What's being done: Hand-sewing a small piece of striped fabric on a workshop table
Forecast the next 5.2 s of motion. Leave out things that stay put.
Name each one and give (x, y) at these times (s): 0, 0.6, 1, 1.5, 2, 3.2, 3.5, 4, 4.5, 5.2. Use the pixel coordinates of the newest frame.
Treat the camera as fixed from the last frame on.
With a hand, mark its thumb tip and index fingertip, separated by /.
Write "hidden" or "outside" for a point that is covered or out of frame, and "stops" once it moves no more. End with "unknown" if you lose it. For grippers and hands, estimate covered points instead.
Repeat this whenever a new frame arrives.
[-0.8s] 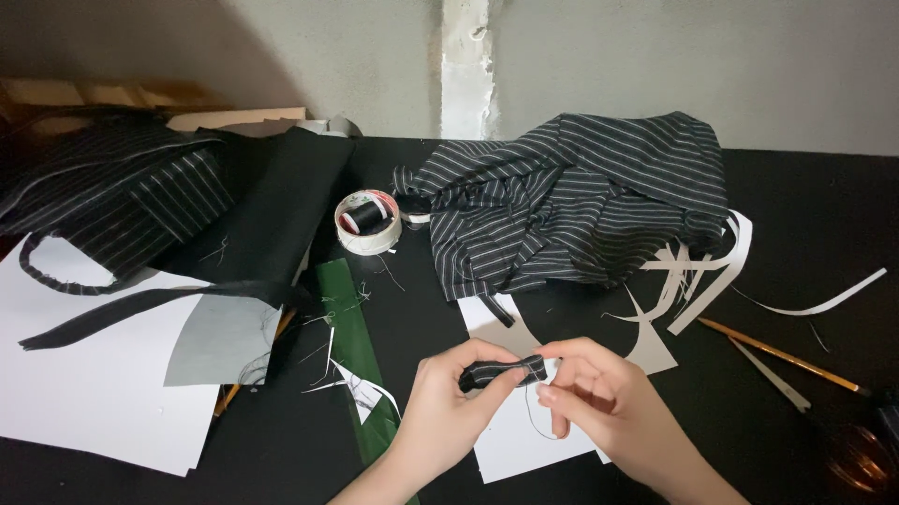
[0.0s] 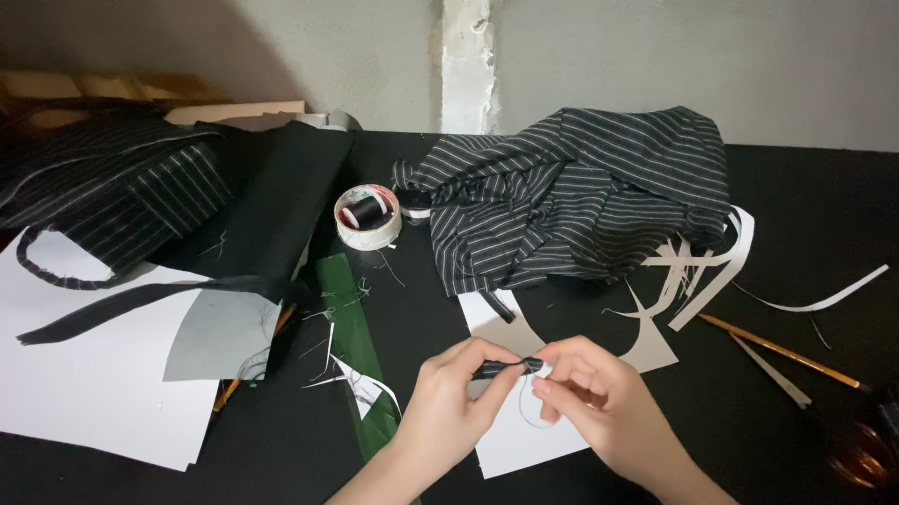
small striped fabric piece with white backing: (511, 368) (518, 370) (522, 372) (521, 371) (522, 373) (510, 383) (517, 381) (518, 391) (526, 402) (544, 376)
left hand: (518, 371)/(516, 364) (507, 381)/(513, 387) (515, 384)/(517, 392) (514, 383)/(513, 391) (514, 385)/(516, 392) (531, 394)/(531, 386) (528, 389)/(529, 383) (538, 403)/(537, 397) (537, 412)/(535, 387) (546, 393)/(544, 379)
right hand: (537, 386)/(528, 371) (532, 388)/(538, 388) (539, 378)/(546, 391) (536, 379)/(541, 390) (536, 382)/(540, 390) (541, 373)/(531, 379) (544, 360)/(534, 367) (607, 325)/(600, 324) (586, 356)/(570, 347) (551, 381)/(590, 398)

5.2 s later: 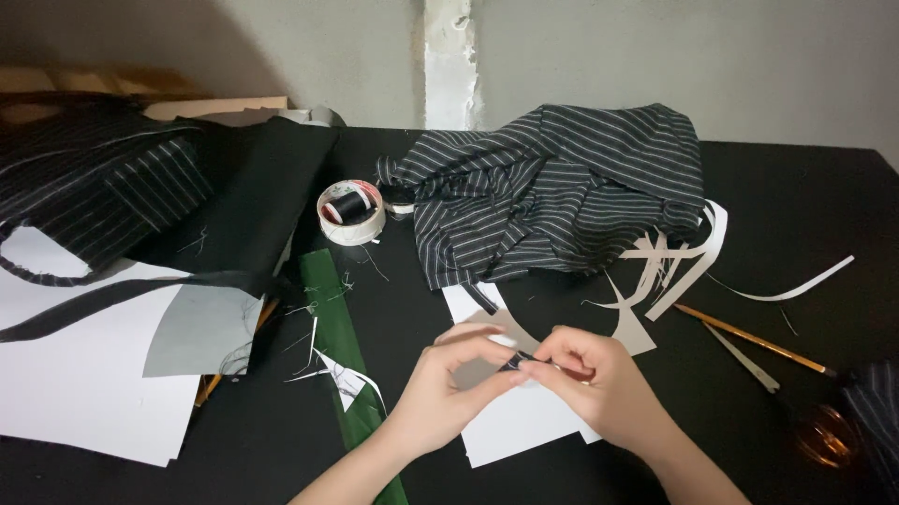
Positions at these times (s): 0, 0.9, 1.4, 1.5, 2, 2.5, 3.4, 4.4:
small striped fabric piece with white backing: (521, 363) (526, 368) (519, 376) (518, 377) (514, 362) (512, 364) (516, 345) (500, 333)
left hand: (522, 378)/(520, 365) (501, 350)/(505, 340) (501, 355)/(507, 351) (502, 355)/(508, 354) (505, 353)/(503, 352) (508, 354)/(507, 352) (500, 365)/(503, 364) (503, 377)/(502, 380)
right hand: (528, 369)/(565, 384) (571, 331)/(547, 315) (621, 298)/(606, 293) (609, 310)/(593, 304) (525, 370)/(516, 357) (526, 368)/(513, 357) (517, 357)/(531, 356) (511, 355)/(510, 343)

